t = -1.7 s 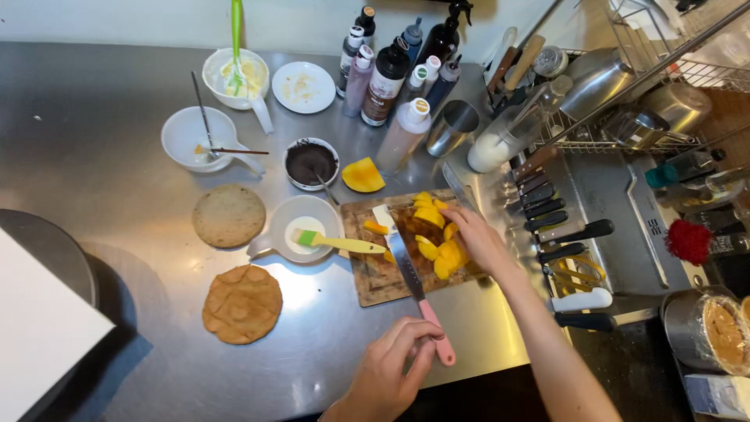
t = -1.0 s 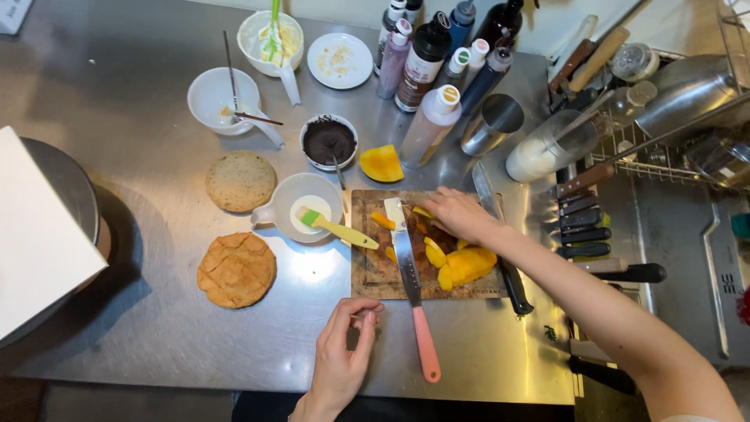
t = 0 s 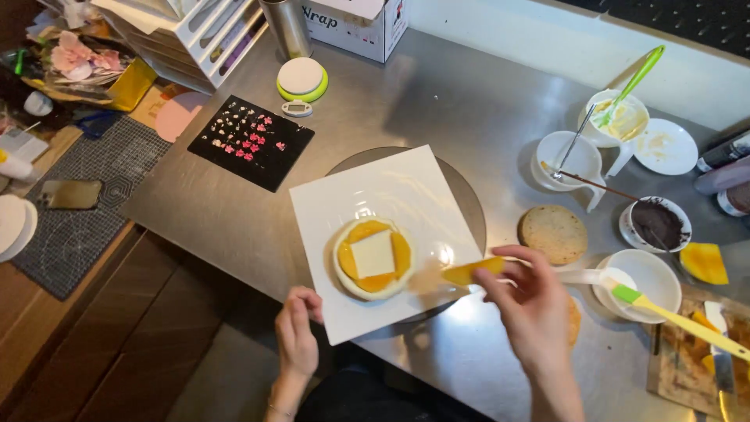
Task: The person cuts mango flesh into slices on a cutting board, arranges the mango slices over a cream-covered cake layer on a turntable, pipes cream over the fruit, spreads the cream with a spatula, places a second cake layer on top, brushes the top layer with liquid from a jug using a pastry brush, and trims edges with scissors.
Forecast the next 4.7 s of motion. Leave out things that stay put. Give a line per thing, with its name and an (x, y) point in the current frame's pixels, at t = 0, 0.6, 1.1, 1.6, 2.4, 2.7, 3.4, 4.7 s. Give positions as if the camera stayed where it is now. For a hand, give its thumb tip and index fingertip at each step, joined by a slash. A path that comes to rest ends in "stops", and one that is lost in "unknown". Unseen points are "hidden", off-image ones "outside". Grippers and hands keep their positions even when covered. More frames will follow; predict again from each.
long mango slice: (472, 272) (375, 247) (376, 243) stops
thin mango slice: hidden hidden hidden hidden (729, 331) (726, 343) (596, 321) outside
left hand: (298, 301)/(321, 304) (321, 305)/(333, 311) (322, 304)/(333, 309) (484, 390)/(493, 394) outside outside (581, 346)/(579, 327) (490, 388)/(502, 376)
right hand: (478, 280)/(494, 250) (380, 247)/(390, 235) (378, 244)/(384, 240) outside (728, 347)/(748, 339) (735, 353)/(737, 347) (601, 329)/(593, 308) outside

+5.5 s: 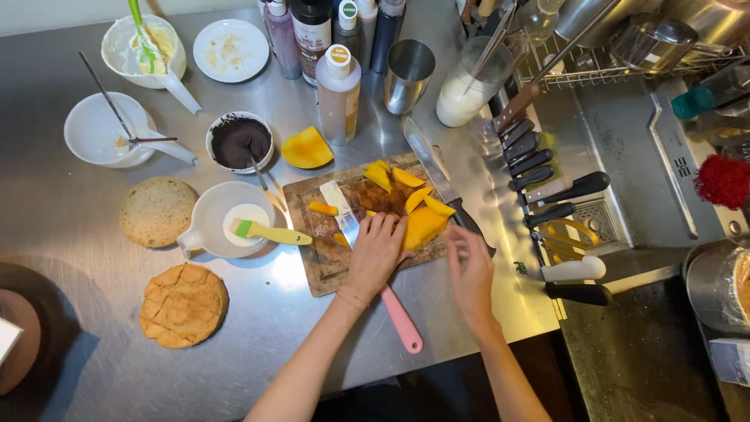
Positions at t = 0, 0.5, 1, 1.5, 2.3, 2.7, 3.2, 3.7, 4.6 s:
curved mango slice: hidden (424, 271) (441, 277) (397, 280) outside outside outside outside outside
left hand: (414, 256)/(406, 217) (414, 276)/(409, 254) (408, 298)/(416, 289) (393, 300)/(404, 286) outside outside outside outside outside
right hand: (449, 244)/(451, 223) (416, 272)/(425, 248) (429, 276)/(451, 252) (394, 306)/(396, 280) outside outside outside outside outside

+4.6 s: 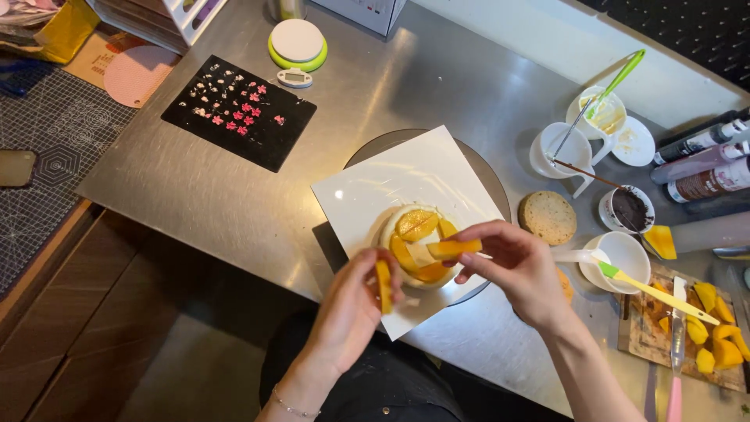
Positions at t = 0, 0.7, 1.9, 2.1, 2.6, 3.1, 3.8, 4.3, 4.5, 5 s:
orange mango slice: (454, 247) (448, 245) (421, 251) (445, 258) stops
wide mango slice: (383, 285) (414, 243) (358, 259) (375, 245) (429, 217) (436, 228) (437, 228) (432, 235) (434, 237) (444, 247)
left hand: (368, 254)/(387, 252) (437, 244)/(430, 239) (343, 226)/(362, 216) (353, 216)/(364, 198) (422, 199)/(430, 188) (429, 234)/(430, 227) (431, 239)/(424, 236) (427, 241)/(421, 245) (429, 245)/(421, 246) (436, 265)/(436, 238)
right hand: (464, 260)/(458, 236) (445, 249)/(437, 227) (426, 256)/(423, 254) (428, 228)/(423, 227) (437, 215)/(433, 201) (442, 230)/(436, 219) (442, 236)/(437, 222) (439, 236)/(435, 227) (441, 239)/(436, 227) (453, 256)/(443, 241)

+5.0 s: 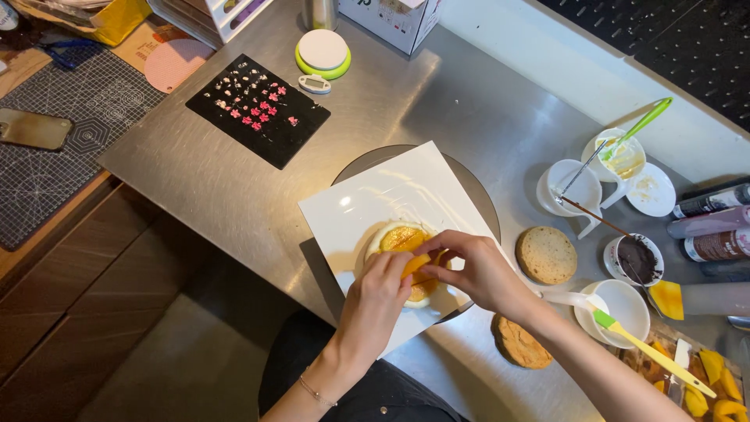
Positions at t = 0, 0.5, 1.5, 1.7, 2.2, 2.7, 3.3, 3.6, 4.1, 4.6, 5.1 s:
white square cake board: (401, 240) (401, 240) (401, 240) (401, 240) (401, 240) (403, 246) (400, 248) (399, 248) (401, 246) (398, 244) (360, 228)
cream-covered cake layer: (404, 263) (404, 263) (404, 263) (404, 263) (404, 263) (406, 266) (407, 267) (410, 268) (416, 265) (417, 264) (385, 257)
round grey turntable: (410, 231) (410, 231) (410, 231) (410, 231) (410, 231) (408, 232) (402, 231) (402, 231) (400, 230) (395, 230) (366, 198)
orange mango slice: (410, 275) (410, 275) (410, 275) (410, 275) (410, 275) (416, 277) (419, 277) (423, 276) (433, 273) stops
left hand: (408, 282)/(411, 255) (413, 285)/(423, 261) (395, 288)/(407, 262) (395, 287)/(408, 263) (388, 252)/(390, 239) (394, 246)/(390, 233) (378, 286)/(387, 237) (382, 287)/(388, 239) (394, 288)/(394, 240) (400, 290)/(395, 243) outside/(555, 403)
right hand: (425, 276)/(418, 259) (438, 264)/(425, 260) (430, 278)/(426, 265) (433, 276)/(426, 263) (435, 269)/(421, 255) (431, 301)/(427, 282) (421, 299)/(431, 270) (443, 288)/(441, 269) (439, 280)/(443, 264) (444, 276)/(445, 265) outside

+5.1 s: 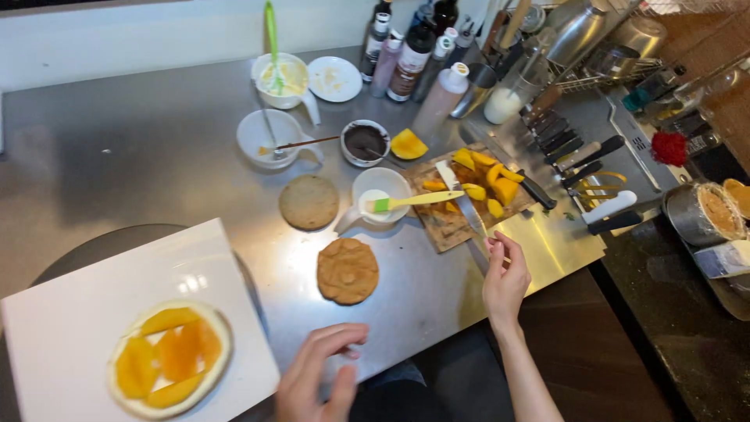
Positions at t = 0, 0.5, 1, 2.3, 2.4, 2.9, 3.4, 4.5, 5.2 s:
small mango sliver: (451, 207) (440, 204) (431, 248) (152, 340) (152, 340) hidden hidden hidden hidden
black-handled knife: (521, 176) (521, 176) (521, 176) (521, 176) (521, 176) (512, 158) (540, 200) (543, 257) (504, 170)
left hand: (349, 367)/(353, 336) (445, 215)/(441, 207) (440, 259)/(435, 248) (182, 402)/(154, 385) (251, 375)/(264, 361) (502, 206)/(488, 200) (489, 215)/(484, 208) (489, 216)/(484, 206) (490, 219)/(489, 221)
right hand: (489, 247)/(489, 237) (473, 214)/(467, 203) (435, 253)/(429, 245) (435, 271)/(427, 250) (509, 228)/(507, 214) (520, 192)/(518, 181) (544, 222)/(548, 233) (557, 272)/(552, 272) (496, 230)/(492, 214)

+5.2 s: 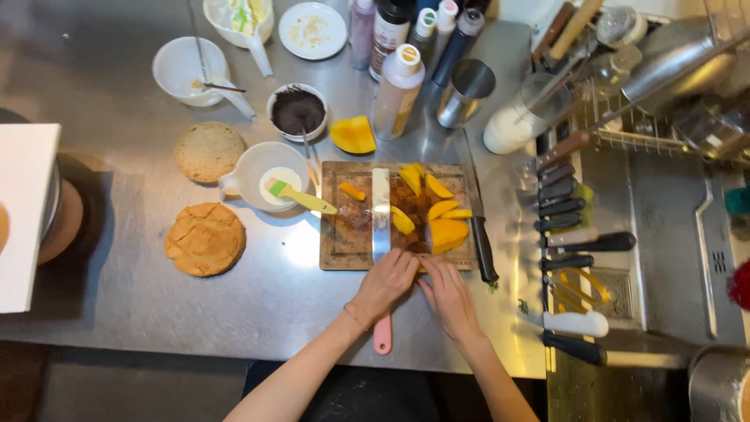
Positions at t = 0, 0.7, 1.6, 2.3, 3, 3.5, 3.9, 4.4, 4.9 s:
small mango wedge: (420, 263) (338, 225) outside outside outside outside outside outside hidden
small mango offcut: hidden (192, 290) outside outside (341, 256) hidden hidden hidden hidden
steel fridge door: hidden hidden hidden hidden hidden hidden hidden (278, 344) (352, 313)
left hand: (412, 262)/(412, 264) (204, 304)/(198, 277) outside outside (162, 324)/(168, 265) unknown
right hand: (419, 278)/(419, 257) (340, 240)/(337, 220) outside outside (330, 268)/(345, 250) (386, 230)/(394, 207) (310, 329)/(309, 333) (283, 367)/(300, 355) (353, 415)/(360, 404)

